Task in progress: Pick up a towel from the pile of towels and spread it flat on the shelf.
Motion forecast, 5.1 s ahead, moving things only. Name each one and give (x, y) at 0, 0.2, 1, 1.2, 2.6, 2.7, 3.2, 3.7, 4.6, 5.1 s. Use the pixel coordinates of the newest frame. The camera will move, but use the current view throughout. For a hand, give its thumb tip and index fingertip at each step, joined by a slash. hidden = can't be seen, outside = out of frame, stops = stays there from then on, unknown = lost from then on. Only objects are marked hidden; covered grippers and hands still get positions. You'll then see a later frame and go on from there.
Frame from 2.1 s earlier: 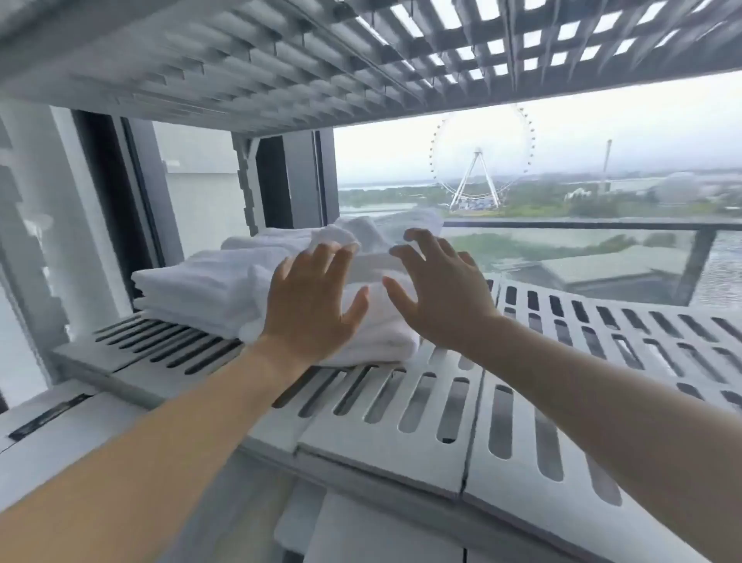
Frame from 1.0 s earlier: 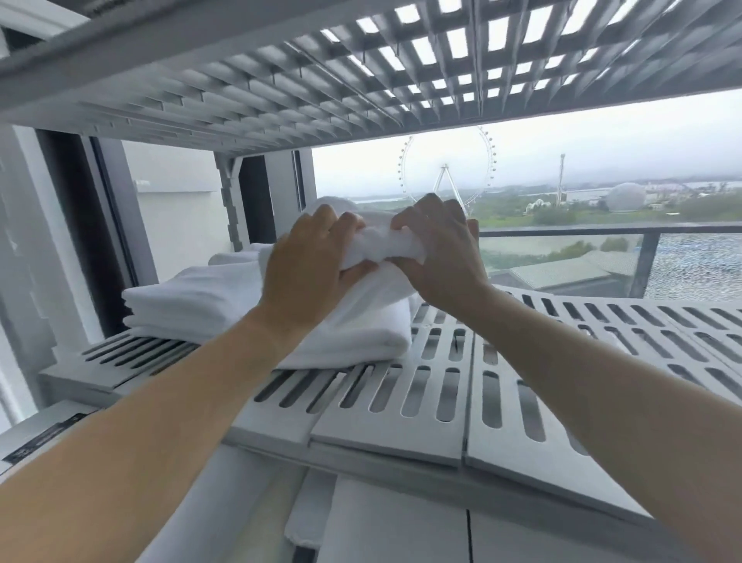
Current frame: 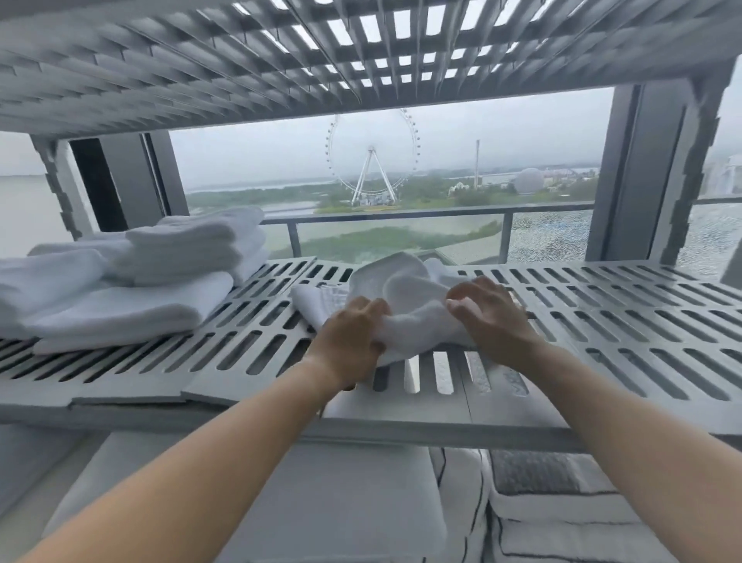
white towel: (403, 306) (419, 290) (426, 279) (425, 287) (546, 299) (537, 291) (551, 293) (574, 296) (580, 320) (594, 316)
left hand: (378, 338)/(386, 315) (394, 319)/(407, 297) (405, 293)/(391, 277) (408, 296)/(389, 273) (535, 329)/(535, 297) (532, 323)/(520, 292) (510, 308)/(513, 296) (538, 306)/(552, 300) (536, 349)/(531, 332) (539, 322)/(534, 314)
right hand: (449, 303)/(444, 303) (433, 298)/(426, 269) (407, 307)/(408, 272) (426, 277)/(429, 254) (592, 301)/(563, 278) (559, 307)/(533, 289) (629, 256)/(608, 244) (630, 291)/(591, 278) (668, 331)/(641, 326) (695, 343)/(648, 325)

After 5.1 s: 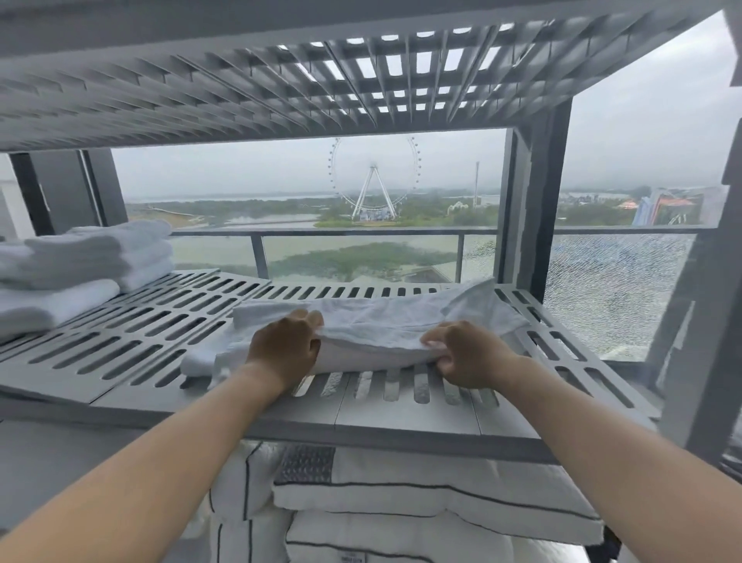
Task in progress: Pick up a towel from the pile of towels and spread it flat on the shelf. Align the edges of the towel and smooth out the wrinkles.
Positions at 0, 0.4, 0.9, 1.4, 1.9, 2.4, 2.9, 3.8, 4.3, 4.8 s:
white towel: (365, 330) (353, 320) (367, 327) (366, 352) (352, 395) (352, 377) (368, 348) (383, 339) (390, 335) (388, 331)
left hand: (313, 332)/(318, 326) (313, 287)/(316, 282) (339, 314)/(354, 303) (341, 340)/(341, 333) (312, 364)/(328, 352) (296, 287)/(313, 276) (345, 290)/(345, 272) (384, 320)/(386, 299) (392, 282)/(395, 285) (388, 288)/(388, 276)
right hand: (442, 356)/(420, 339) (395, 329)/(420, 332) (397, 311)/(404, 307) (434, 351)/(418, 339) (443, 357)/(439, 356) (443, 285)/(433, 289) (383, 285)/(387, 269) (394, 308)/(390, 299) (401, 289)/(398, 292) (404, 291)/(402, 276)

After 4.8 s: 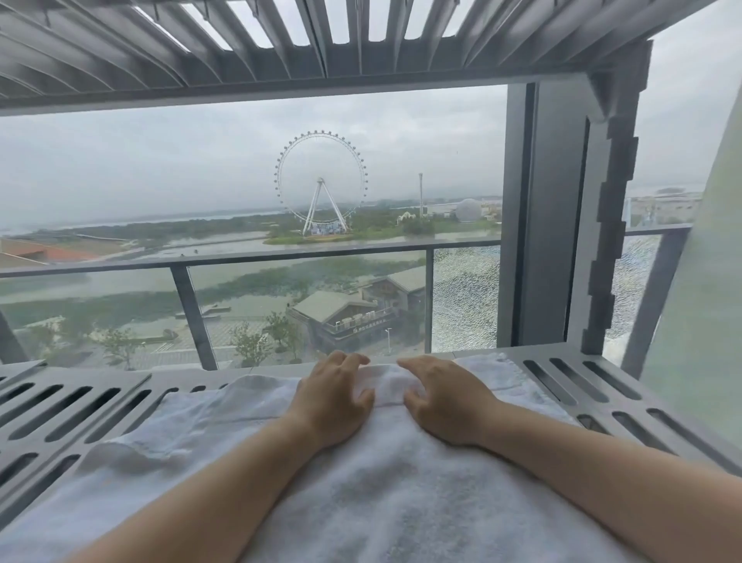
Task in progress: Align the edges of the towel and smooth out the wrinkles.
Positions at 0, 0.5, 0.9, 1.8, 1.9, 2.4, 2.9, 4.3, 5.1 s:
white towel: (383, 476) (383, 484) (389, 480) (405, 479) (406, 479) (398, 475) (383, 481) (351, 481) (313, 483)
left hand: (372, 383)/(368, 353) (373, 377)/(371, 367) (371, 377)/(369, 366) (403, 370)/(390, 365) (399, 364)/(384, 362) (396, 365)/(367, 367) (368, 360)/(359, 352) (250, 378)/(224, 401) (204, 386)/(206, 388)
right hand: (405, 388)/(394, 353) (411, 370)/(401, 353) (409, 359)/(412, 360) (428, 356)/(430, 361) (437, 353)/(428, 359) (439, 347)/(443, 349) (415, 347)/(425, 355) (320, 387)/(318, 361) (214, 401)/(236, 388)

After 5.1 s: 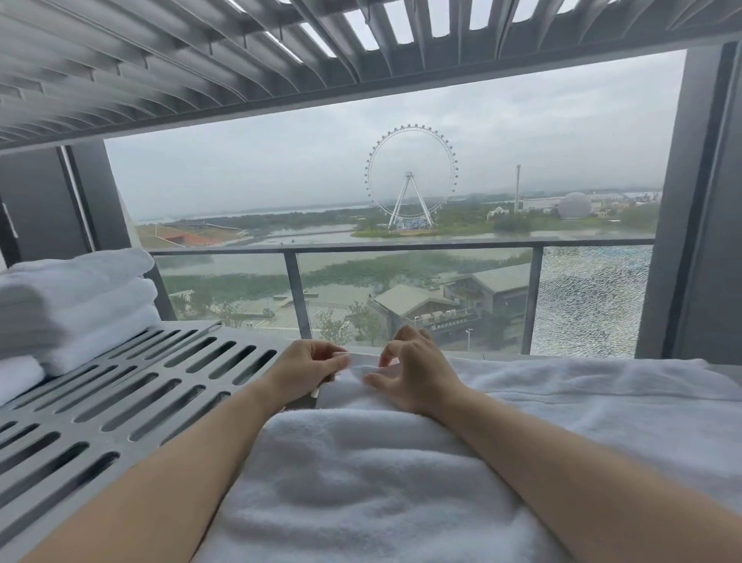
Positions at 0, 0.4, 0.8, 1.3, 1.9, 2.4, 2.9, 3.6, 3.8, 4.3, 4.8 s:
white towel: (452, 467) (453, 458) (455, 461) (448, 456) (416, 499) (441, 496) (455, 490) (456, 517) (463, 509) (459, 478) (497, 484)
left hand: (351, 358)/(352, 359) (350, 336)/(357, 353) (356, 357)/(362, 350) (307, 319)/(310, 320) (238, 336)/(237, 335) (247, 350)/(241, 351) (231, 357)/(241, 351) (391, 396)/(390, 364) (415, 398)/(413, 365) (414, 386)/(405, 358) (467, 370)/(454, 355)
right hand: (362, 373)/(378, 364) (361, 366)/(367, 368) (361, 362)/(372, 361) (351, 381)/(352, 359) (254, 460)/(252, 440) (203, 557)/(216, 550) outside (375, 431)/(389, 393) (424, 411)/(429, 379) (470, 390)/(477, 360) (522, 369)/(538, 380)

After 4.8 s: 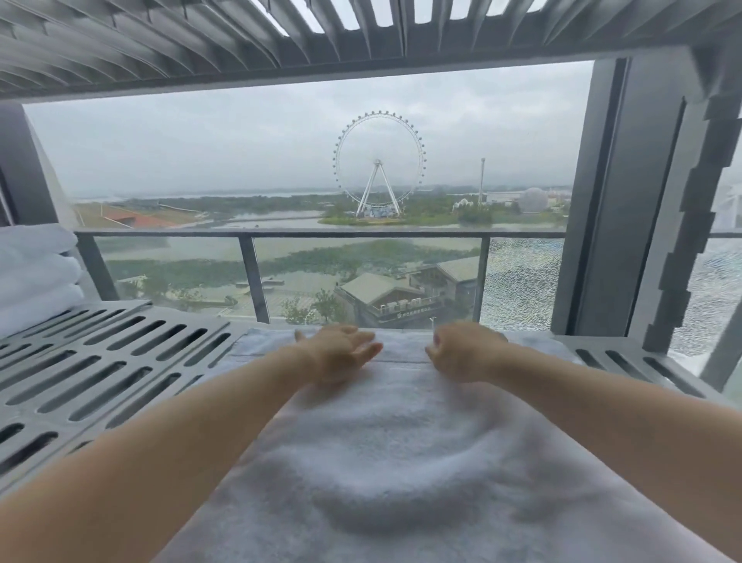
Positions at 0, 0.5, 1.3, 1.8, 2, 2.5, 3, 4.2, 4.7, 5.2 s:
white towel: (400, 441) (396, 422) (392, 417) (391, 416) (390, 416) (404, 417) (395, 420) (384, 455) (390, 438) (403, 437)
left hand: (379, 344)/(375, 332) (390, 336)/(382, 332) (393, 316)/(382, 314) (381, 315)/(369, 322) (372, 326)/(353, 331) (343, 323)/(321, 319) (329, 319)/(313, 316) (301, 344)/(283, 336) (297, 333)/(309, 323) (407, 346)/(402, 341)
right hand: (426, 342)/(442, 351) (410, 338)/(423, 331) (420, 320)/(428, 325) (420, 311)/(429, 316) (421, 311)/(432, 317) (424, 309)/(459, 324) (431, 321)/(436, 323) (473, 354)/(494, 353) (456, 334)/(466, 332) (451, 344)/(461, 338)

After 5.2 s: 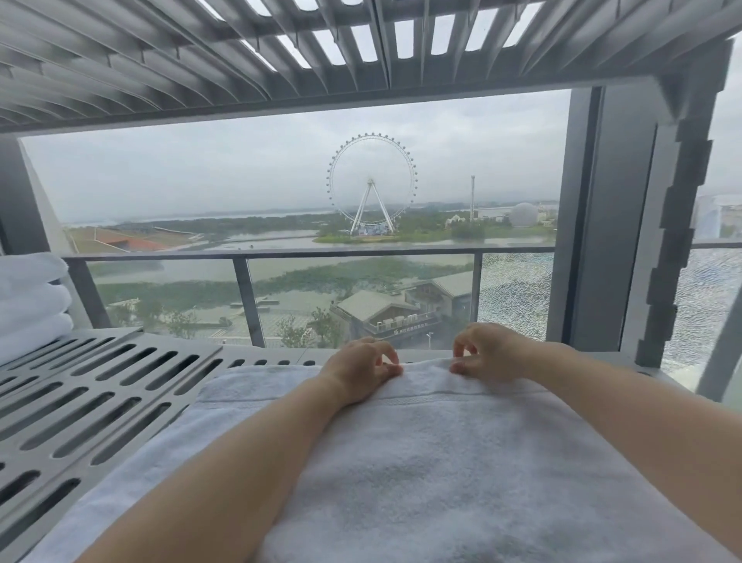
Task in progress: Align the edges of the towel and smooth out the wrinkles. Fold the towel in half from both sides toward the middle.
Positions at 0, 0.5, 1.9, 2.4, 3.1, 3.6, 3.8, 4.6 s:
white towel: (400, 462) (397, 469) (388, 532) outside hidden outside (368, 542) outside
left hand: (401, 367)/(396, 362) (394, 357)/(382, 353) (375, 457)/(365, 405) outside/(252, 520) unknown
right hand: (446, 364)/(455, 357) (448, 357)/(455, 357) (388, 459)/(388, 414) outside/(385, 517) unknown

